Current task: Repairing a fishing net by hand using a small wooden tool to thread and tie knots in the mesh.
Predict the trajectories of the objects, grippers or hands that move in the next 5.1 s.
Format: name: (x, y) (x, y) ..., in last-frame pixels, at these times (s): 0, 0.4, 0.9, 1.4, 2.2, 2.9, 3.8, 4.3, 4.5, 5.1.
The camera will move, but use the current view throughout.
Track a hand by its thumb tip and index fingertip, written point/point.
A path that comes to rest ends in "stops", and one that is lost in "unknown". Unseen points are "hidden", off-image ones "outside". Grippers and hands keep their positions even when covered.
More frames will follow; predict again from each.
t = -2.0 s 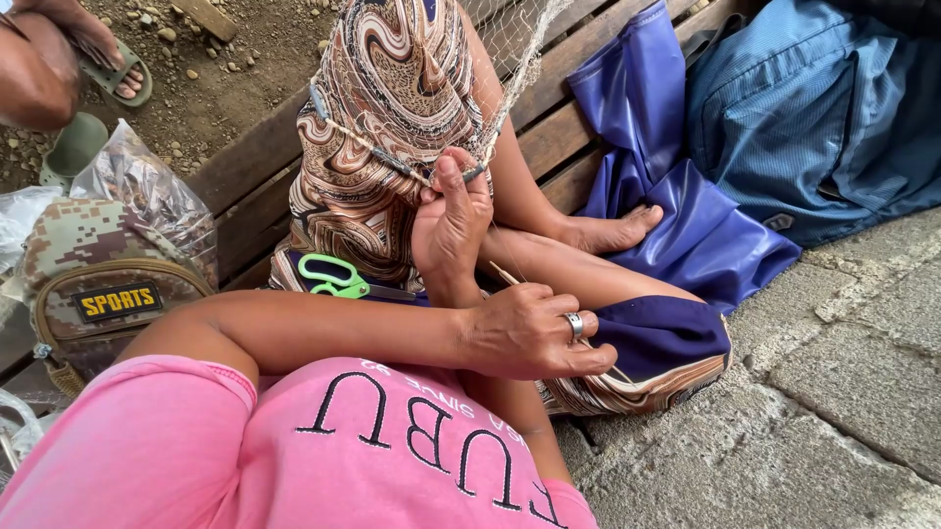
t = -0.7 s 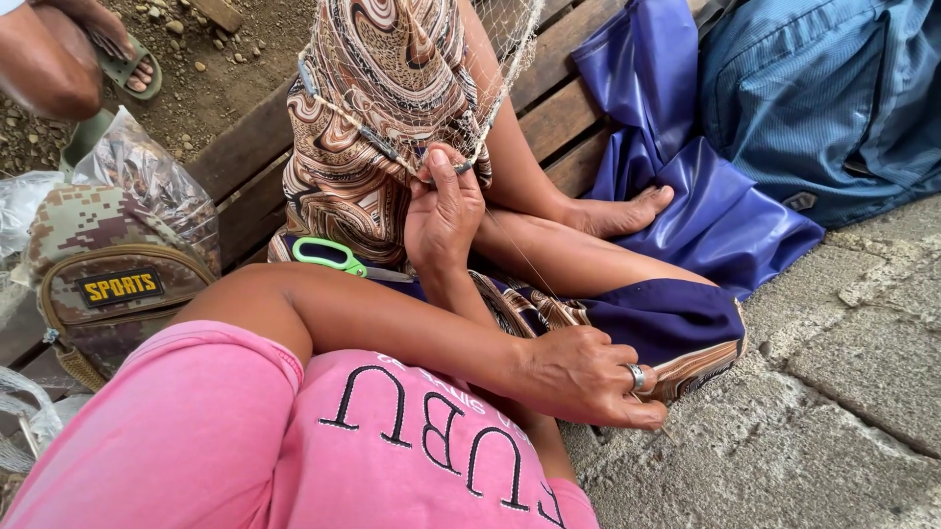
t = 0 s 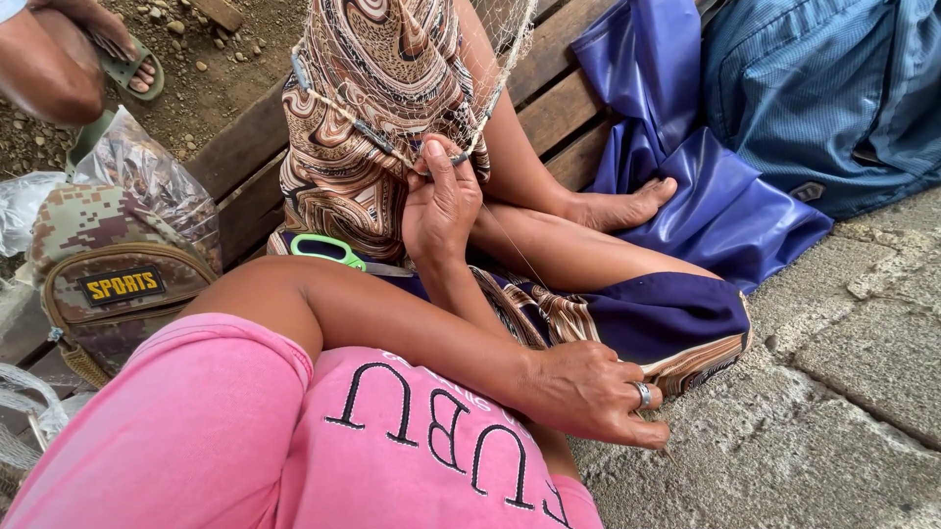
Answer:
wooden netting needle: hidden (304, 145) (332, 164) hidden hidden hidden hidden (357, 98) (309, 59) (351, 204)
fishing net with weighted cord: (465, 96) (467, 97) (468, 95) (464, 97) (473, 104) (487, 85) (510, 21) (465, 77) (468, 79) (463, 86)
left hand: (649, 407)/(652, 430) (644, 407)/(651, 438) (640, 407)/(647, 443) (375, 146)/(418, 119) (366, 155)/(404, 148) (467, 158)/(442, 149) (553, 125)/(566, 114) (393, 107)/(402, 100) (403, 103)/(420, 97) (415, 281)/(410, 286)
right hand: (432, 145)/(432, 137) (432, 146)/(431, 137) (433, 147)/(432, 138) (423, 168)/(424, 163) (418, 176)/(415, 158) (426, 171)/(438, 150) (424, 158)/(431, 151) (413, 164)/(415, 162) (415, 161)/(418, 156) (407, 174)/(411, 172)

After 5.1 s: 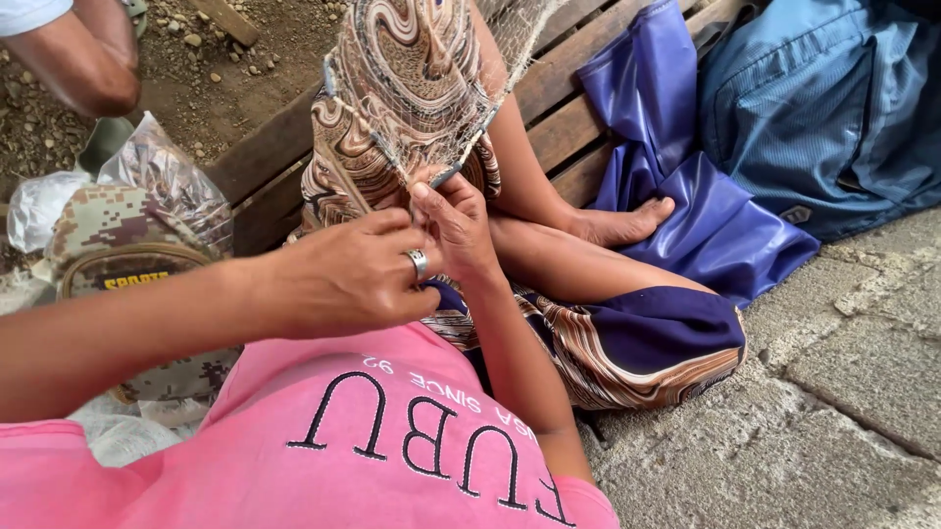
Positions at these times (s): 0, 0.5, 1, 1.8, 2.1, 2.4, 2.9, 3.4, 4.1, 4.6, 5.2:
wooden netting needle: (368, 213) (209, 243) (208, 280) (207, 322) (203, 323) (195, 317) (359, 184) (308, 202) (369, 186) (348, 149) (320, 99)
fishing net with weighted cord: (470, 110) (449, 119) (460, 116) (443, 119) (439, 121) (443, 123) (463, 134) (468, 133) (472, 129) (493, 112) (470, 116)
left hand: (423, 285)/(418, 290) (250, 269)/(285, 237) (346, 219)/(352, 190) (288, 352)/(318, 322) (262, 339)/(298, 319) (278, 327)/(298, 305) (414, 186)/(402, 187) (362, 196)/(374, 193) (426, 196)/(447, 180) (476, 95)/(475, 80) (388, 143)/(382, 162)
right hand: (416, 188)/(419, 186) (400, 198)/(403, 199) (420, 194)/(424, 196) (397, 198)/(403, 199) (394, 199)/(398, 200) (401, 199)/(407, 199) (402, 215)/(407, 211) (425, 199)/(424, 196) (427, 194)/(431, 191) (429, 185)/(438, 183) (435, 191)/(444, 188)

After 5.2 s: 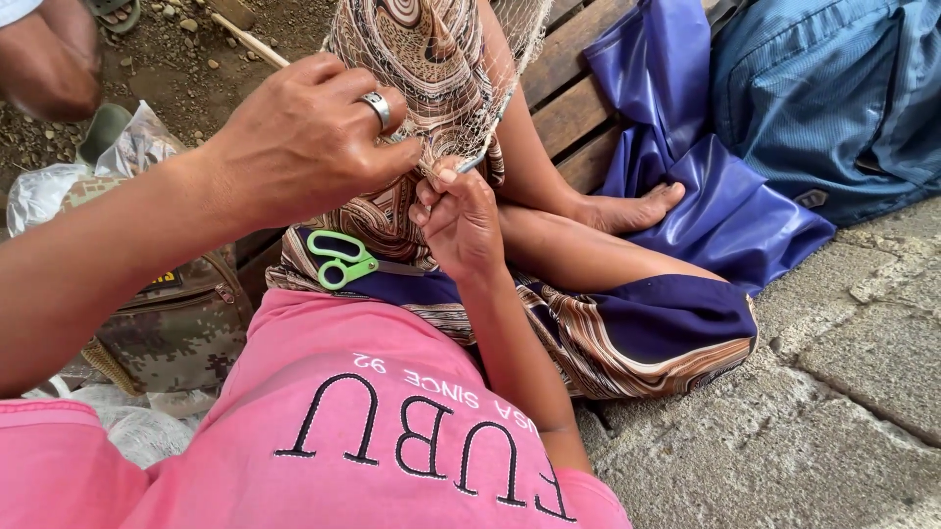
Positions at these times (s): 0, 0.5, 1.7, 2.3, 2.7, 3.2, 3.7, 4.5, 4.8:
wooden netting needle: (316, 85) (323, 71) (308, 286) (331, 235) (353, 188) (390, 105) (417, 164) (455, 246) hidden
fishing net with weighted cord: (473, 100) (477, 103) (463, 111) (467, 90) (479, 99) (520, 73) (486, 116) (484, 104) (466, 94)
left hand: (388, 131)/(383, 151) (412, 126)/(395, 142) (355, 297)/(375, 286) (418, 316)/(425, 317) (438, 320)/(441, 322) (451, 145)/(471, 149) (394, 116)/(399, 137) (459, 248)/(463, 261) (259, 248)/(293, 244)
right hand: (438, 180)/(447, 176) (439, 176)/(445, 174) (407, 194)/(407, 190) (430, 160)/(428, 161) (445, 177)/(443, 166) (447, 180)/(433, 183) (439, 186)/(424, 191) (440, 181)/(440, 188) (426, 189)/(416, 174)

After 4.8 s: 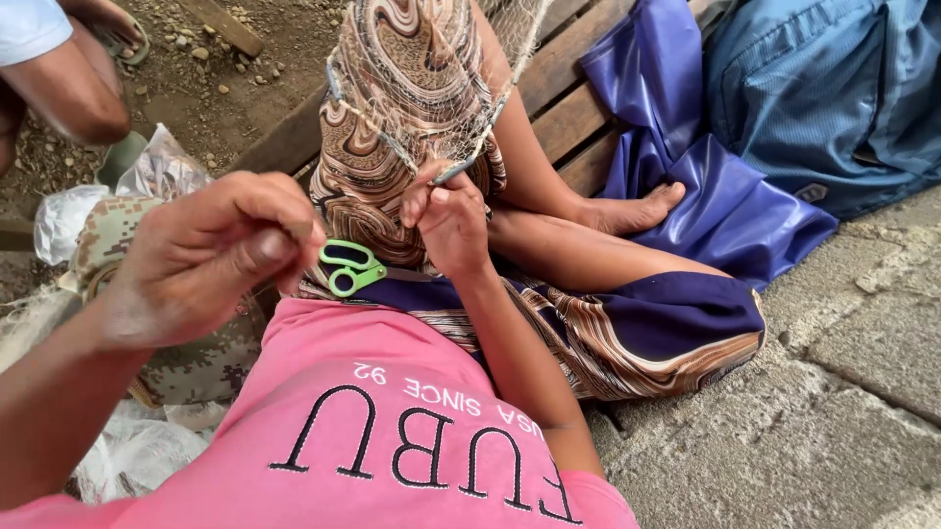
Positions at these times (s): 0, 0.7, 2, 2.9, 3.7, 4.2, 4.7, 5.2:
wooden netting needle: hidden hidden hidden (283, 258) (320, 297) (329, 296) (329, 268) (373, 267)
fishing net with weighted cord: (468, 103) (452, 120) (482, 135) (465, 117) (470, 119) (468, 114) (486, 117) (495, 129)
left hand: (280, 245)/(312, 241) (359, 303)/(381, 278) (415, 131)/(394, 151) (314, 263)/(342, 239) (359, 317)/(395, 310) (370, 319)/(412, 315) (379, 296)/(423, 279) (436, 134)/(423, 147)
right hand: (432, 194)/(422, 180) (406, 200)/(406, 196) (445, 195)/(428, 202) (432, 200)/(425, 188) (430, 189)/(431, 189) (435, 182)/(436, 180) (492, 172)/(479, 159) (461, 194)/(473, 183)

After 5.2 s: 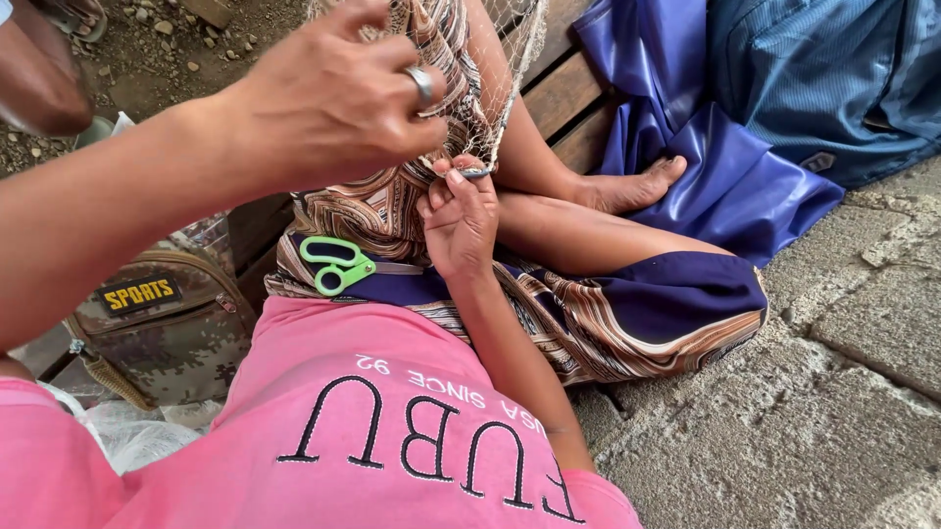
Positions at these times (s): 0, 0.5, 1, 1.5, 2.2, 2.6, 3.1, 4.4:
wooden netting needle: (356, 263) (402, 261) (446, 258) (715, 464) (870, 421) (612, 277) (337, 125) (538, 319)
fishing net with weighted cord: (482, 103) (489, 107) (486, 94) (480, 83) (468, 83) (472, 82) (474, 81) (468, 73)
left hand: (416, 114)/(402, 129) (430, 125)/(410, 150) (466, 295)/(457, 294) (665, 437)/(728, 454) (782, 395)/(865, 400) (757, 315)/(873, 334) (371, 118)/(394, 121) (558, 327)/(561, 333)
right hand: (449, 175)/(460, 163) (455, 178)/(460, 173) (471, 164)/(470, 154) (472, 147)/(466, 149) (448, 156)/(461, 156) stops

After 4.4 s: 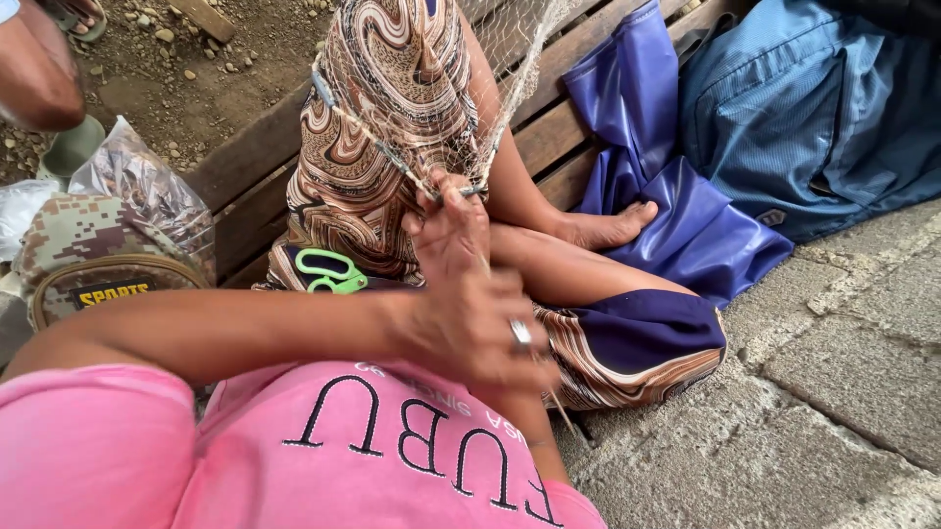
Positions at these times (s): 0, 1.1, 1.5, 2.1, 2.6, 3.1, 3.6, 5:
wooden netting needle: (526, 345) (702, 523) (716, 511) (711, 503) (718, 491) (362, 166) (363, 155) hidden
fishing net with weighted cord: (473, 118) (473, 121) (476, 127) (481, 123) (483, 134) (490, 131) stops
left hand: (544, 354)/(546, 359) (679, 518)/(725, 516) (687, 510)/(731, 507) (678, 500)/(728, 495) (688, 491)/(735, 489) (414, 174)/(416, 182) (401, 163)/(405, 174) (438, 228)/(457, 189)
right hand: (451, 188)/(453, 191) (449, 193)/(453, 193) (447, 205)/(451, 202) (469, 199)/(476, 191) (456, 212)/(468, 192) (481, 199)/(475, 195) (482, 193)/(477, 188) (474, 186)/(465, 184)

